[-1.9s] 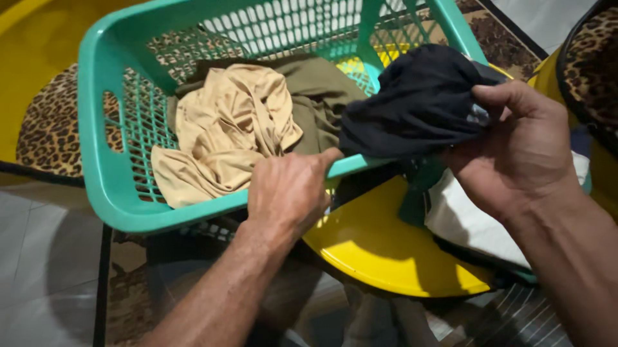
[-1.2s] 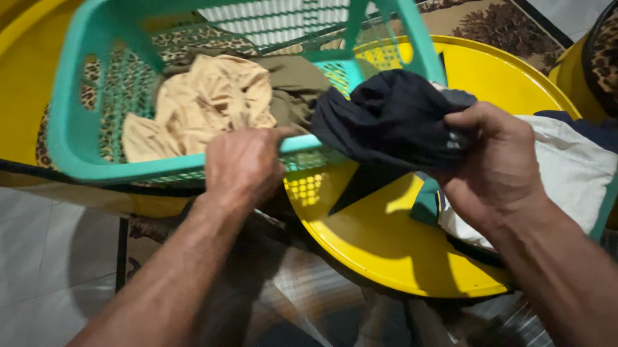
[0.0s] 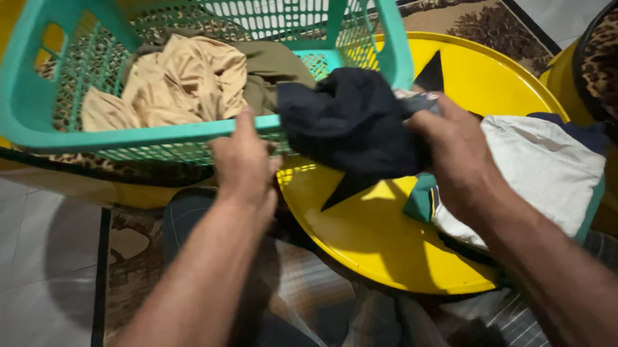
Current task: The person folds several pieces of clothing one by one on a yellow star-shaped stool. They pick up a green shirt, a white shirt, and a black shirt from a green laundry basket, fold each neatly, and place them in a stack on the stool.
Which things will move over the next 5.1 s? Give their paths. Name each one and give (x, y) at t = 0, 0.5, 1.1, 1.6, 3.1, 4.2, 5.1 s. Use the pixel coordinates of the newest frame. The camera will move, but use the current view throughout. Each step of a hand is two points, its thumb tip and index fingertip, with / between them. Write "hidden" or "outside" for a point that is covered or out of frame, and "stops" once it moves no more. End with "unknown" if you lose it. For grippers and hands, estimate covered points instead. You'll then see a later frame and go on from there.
green plastic laundry basket: (208, 66) (157, 56) (143, 59) (133, 65) (199, 92) stops
black garment: (352, 123) (270, 152) (248, 162) (326, 156) (464, 182) (448, 185) (449, 181)
left hand: (246, 110)/(252, 119) (169, 90)/(172, 102) (136, 102)/(155, 102) (122, 97)/(131, 108) (432, 164)/(412, 118) (406, 118)/(394, 108) (409, 143)/(382, 115)
right hand: (411, 124)/(399, 106) (334, 164)/(323, 134) (321, 178)/(299, 131) (405, 156)/(389, 151) (561, 116)/(482, 122) (515, 120)/(500, 123) (538, 134)/(548, 107)

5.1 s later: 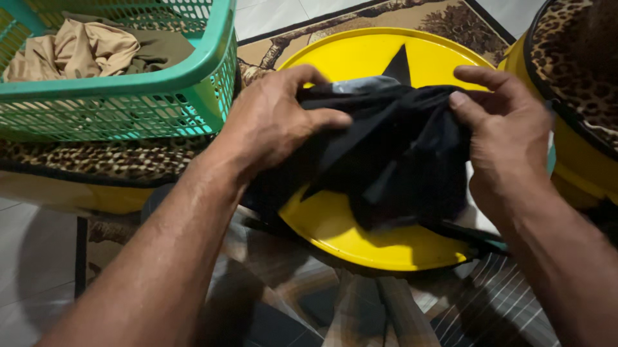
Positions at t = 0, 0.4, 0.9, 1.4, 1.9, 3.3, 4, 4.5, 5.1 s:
black garment: (381, 149) (369, 146) (385, 173) (380, 176) (356, 159) (361, 159) (342, 152) (336, 150) (386, 152)
left hand: (337, 116)/(316, 94) (302, 85)/(307, 98) (377, 133)/(372, 140) (346, 141)/(341, 152) (329, 101)/(340, 108) (327, 87)/(350, 100) (304, 91)/(295, 85) (287, 86)/(272, 83) (352, 115)/(362, 131)
right hand: (455, 101)/(461, 75) (453, 95)/(453, 77) (417, 120)/(422, 93) (449, 114)/(437, 110) (426, 143)/(421, 128) (402, 121)/(405, 128) (394, 141)/(398, 152) (408, 132)/(414, 137) (426, 92)/(427, 99)

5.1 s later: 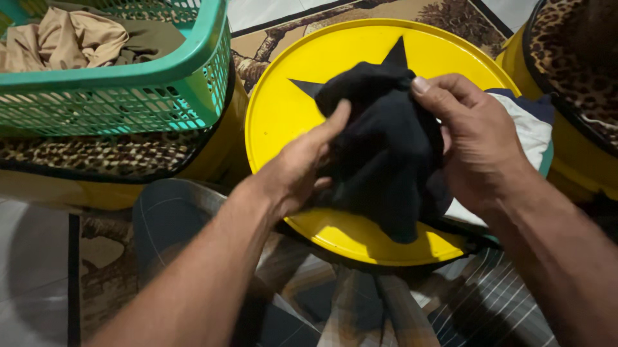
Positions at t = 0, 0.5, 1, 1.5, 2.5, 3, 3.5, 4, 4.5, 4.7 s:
black garment: (381, 149) (355, 139) (355, 146) (371, 125) (395, 100) (347, 131) (311, 184) (333, 167) stops
left hand: (347, 112)/(357, 128) (369, 96)/(389, 76) (326, 131)/(322, 116) (279, 62)/(276, 37) (358, 71)/(365, 77) (330, 59)/(357, 68) (310, 110)/(319, 126) (307, 106)/(330, 115) (313, 118)/(294, 103) (299, 105)/(278, 92)
right hand: (422, 89)/(423, 96) (406, 130)/(427, 82) (418, 140)/(423, 134) (423, 123)/(434, 99) (487, 75)/(496, 42) (413, 114)/(395, 143) (387, 133)/(380, 153) (388, 129)/(367, 144) (374, 147)/(383, 126) (375, 146)/(385, 118)

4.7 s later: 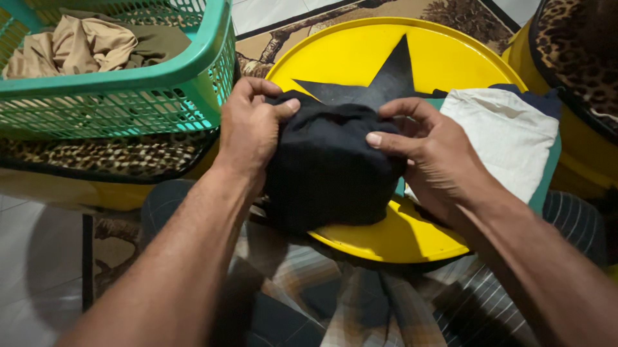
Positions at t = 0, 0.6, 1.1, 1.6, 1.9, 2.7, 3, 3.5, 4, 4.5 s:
black garment: (331, 162) (351, 150) (369, 98) (386, 68) (389, 66) (386, 106) (384, 108) (391, 147) (377, 159) (379, 163)
left hand: (297, 103)/(276, 90) (277, 73)/(269, 58) (245, 39)/(239, 7) (256, 14)/outside (260, 10)/outside (245, 45)/(237, 38) (230, 50)/(216, 51) (325, 91)/(316, 93) (367, 107)/(357, 111) (343, 109)/(356, 105)
right hand: (373, 142)/(383, 113) (427, 110)/(428, 95) (491, 81)/(507, 28) (540, 56)/(549, 10) (553, 40)/(554, 6) (528, 75)/(534, 64) (526, 68)/(528, 57) (447, 86)/(445, 73) (396, 124)/(393, 98) (391, 132)/(384, 122)

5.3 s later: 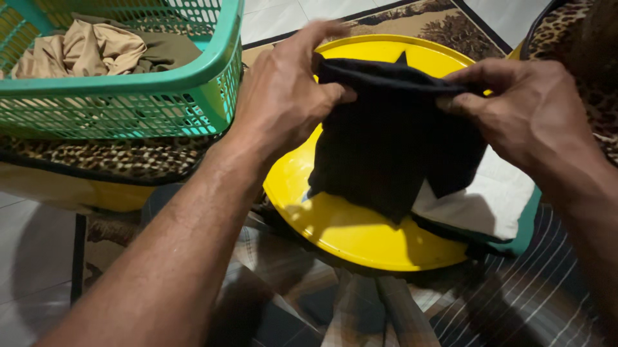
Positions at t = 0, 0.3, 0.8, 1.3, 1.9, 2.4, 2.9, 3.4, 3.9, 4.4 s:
black garment: (394, 135) (395, 101) (361, 118) (348, 143) (347, 140) (345, 142) (329, 149) (322, 147) (322, 154) (322, 143)
left hand: (346, 94)/(339, 48) (354, 38)/(352, 23) (318, 161)/(320, 138) (313, 190)/(312, 168) (334, 183)/(336, 152) (344, 202)/(335, 171) (315, 179)/(304, 167) (312, 172)/(305, 157) (292, 154)/(286, 141) (347, 196)/(352, 174)
right hand: (456, 107)/(450, 84) (474, 51)/(471, 35) (409, 158)/(402, 145) (397, 163)/(404, 133) (388, 150)/(393, 135) (396, 144)/(405, 125) (378, 144)/(381, 120) (382, 134)/(392, 128) (364, 140)/(370, 123) (368, 122)/(368, 113)

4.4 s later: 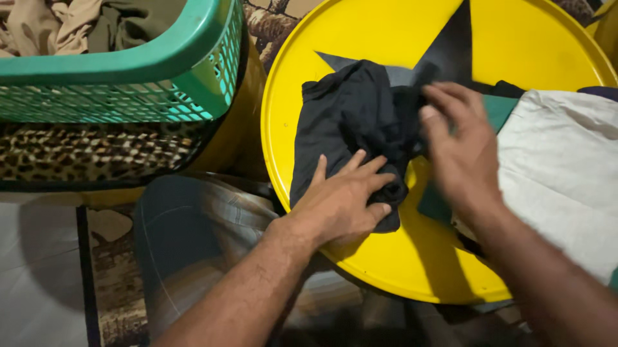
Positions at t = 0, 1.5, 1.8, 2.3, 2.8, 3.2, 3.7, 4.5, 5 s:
black garment: (352, 137) (358, 144) (352, 147) (353, 160) (369, 169) (391, 153) (561, 159) outside outside
left hand: (382, 209)/(389, 177) (308, 135)/(296, 149) (305, 162)/(283, 148) (315, 182)/(276, 153) (338, 178)/(314, 181) (346, 168)/(354, 151) (502, 151)/(514, 124) outside outside
right hand: (424, 115)/(421, 98) (405, 128)/(424, 111) (395, 155)/(401, 128) (384, 162)/(422, 138) (400, 164)/(410, 165) (431, 164)/(420, 156) outside/(585, 134) outside outside

